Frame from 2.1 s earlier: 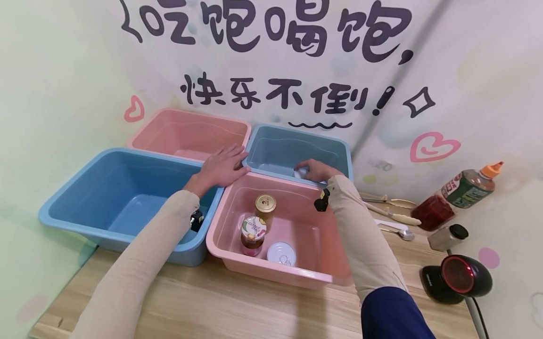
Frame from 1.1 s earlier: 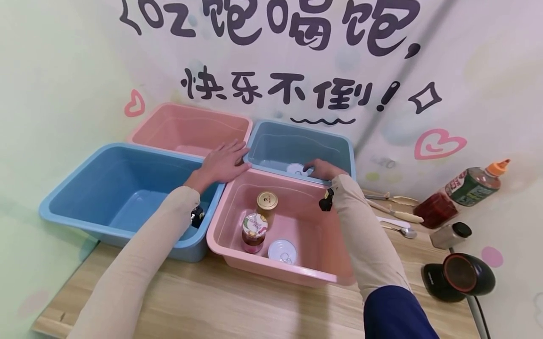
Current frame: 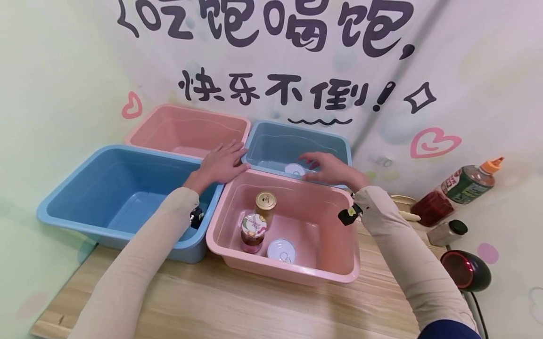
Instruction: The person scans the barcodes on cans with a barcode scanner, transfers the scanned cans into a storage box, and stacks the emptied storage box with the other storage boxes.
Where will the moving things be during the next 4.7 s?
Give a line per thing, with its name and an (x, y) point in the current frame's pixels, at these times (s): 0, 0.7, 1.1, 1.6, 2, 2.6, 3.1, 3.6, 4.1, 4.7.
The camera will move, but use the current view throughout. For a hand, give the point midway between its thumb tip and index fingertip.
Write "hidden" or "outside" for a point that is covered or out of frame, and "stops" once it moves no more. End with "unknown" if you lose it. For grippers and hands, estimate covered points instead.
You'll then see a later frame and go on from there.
yellow-label can with white pull-tab lid: (281, 252) (281, 252) (281, 252) (281, 252) (281, 251) (282, 250) (287, 249) (293, 246) stops
right hand: (300, 170) (287, 221) (283, 243) (281, 250) (281, 249) (282, 242) (285, 238) (286, 232) (283, 252) (284, 248)

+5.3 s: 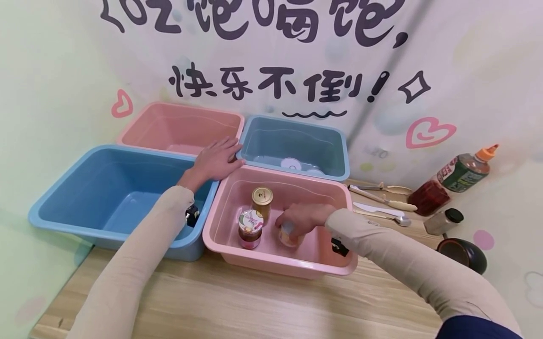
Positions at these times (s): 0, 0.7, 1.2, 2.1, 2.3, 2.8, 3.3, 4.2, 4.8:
yellow-label can with white pull-tab lid: (290, 234) (309, 204) (343, 190) (398, 213) (407, 222) (423, 240) (423, 232) (364, 162) (311, 147)
right hand: (282, 235) (304, 209) (338, 194) (391, 214) (400, 224) (416, 242) (415, 233) (359, 160) (305, 145)

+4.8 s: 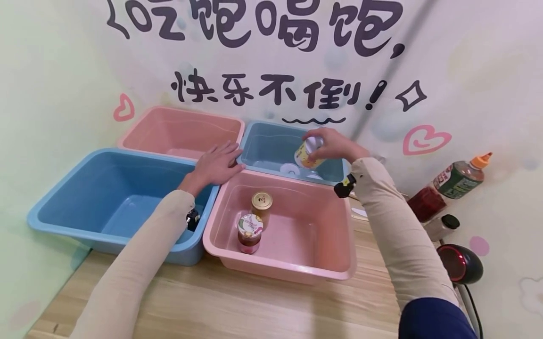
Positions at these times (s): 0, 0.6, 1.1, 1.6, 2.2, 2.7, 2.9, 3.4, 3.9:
yellow-label can with white pull-tab lid: (311, 153) (281, 156) (269, 161) (267, 164) (267, 165) hidden hidden hidden hidden
right hand: (304, 150) (274, 155) (263, 161) (263, 165) (262, 168) (270, 166) (269, 162) (273, 165) (263, 187)

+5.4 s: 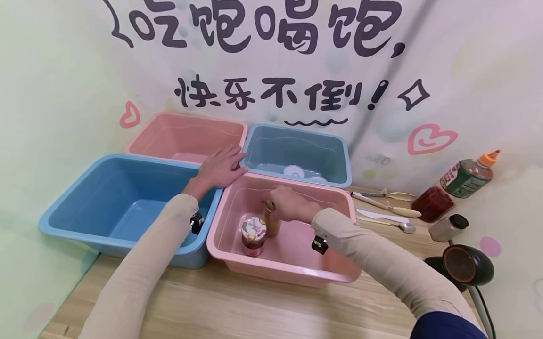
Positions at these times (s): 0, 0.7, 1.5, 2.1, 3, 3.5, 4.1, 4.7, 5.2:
amber bottle with gold lid: (271, 220) (301, 213) (359, 195) (401, 206) (438, 248) (442, 253) (442, 248) (404, 188) (340, 153)
left hand: (246, 161) (246, 161) (216, 152) (204, 156) stops
right hand: (266, 213) (302, 203) (366, 182) (409, 191) (449, 232) (457, 236) (454, 227) (407, 166) (341, 134)

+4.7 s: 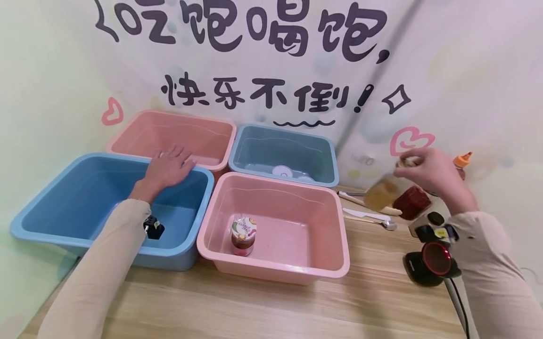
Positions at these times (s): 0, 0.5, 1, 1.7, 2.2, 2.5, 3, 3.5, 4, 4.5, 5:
amber bottle with gold lid: (389, 187) (329, 153) (286, 137) (227, 128) (214, 140) (215, 149) (215, 152) (213, 155) (213, 156) (213, 156) (216, 152)
right hand: (392, 166) (330, 135) (285, 115) (228, 107) (208, 127) (208, 138) (210, 144) (211, 152) (212, 151) (209, 150) (206, 139)

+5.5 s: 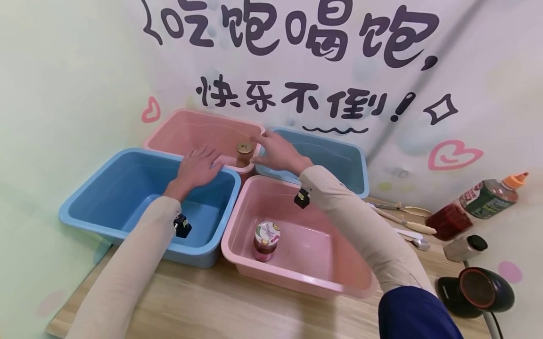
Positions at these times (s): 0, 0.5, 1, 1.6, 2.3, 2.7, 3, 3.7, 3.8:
pink-label jar with patterned lid: (266, 241) (266, 241) (266, 241) (265, 242) (268, 244) (279, 240) (291, 231) (330, 222) (337, 221)
right hand: (248, 151) (259, 182) (261, 219) (259, 244) (262, 245) (274, 237) (288, 227) (329, 210) (337, 208)

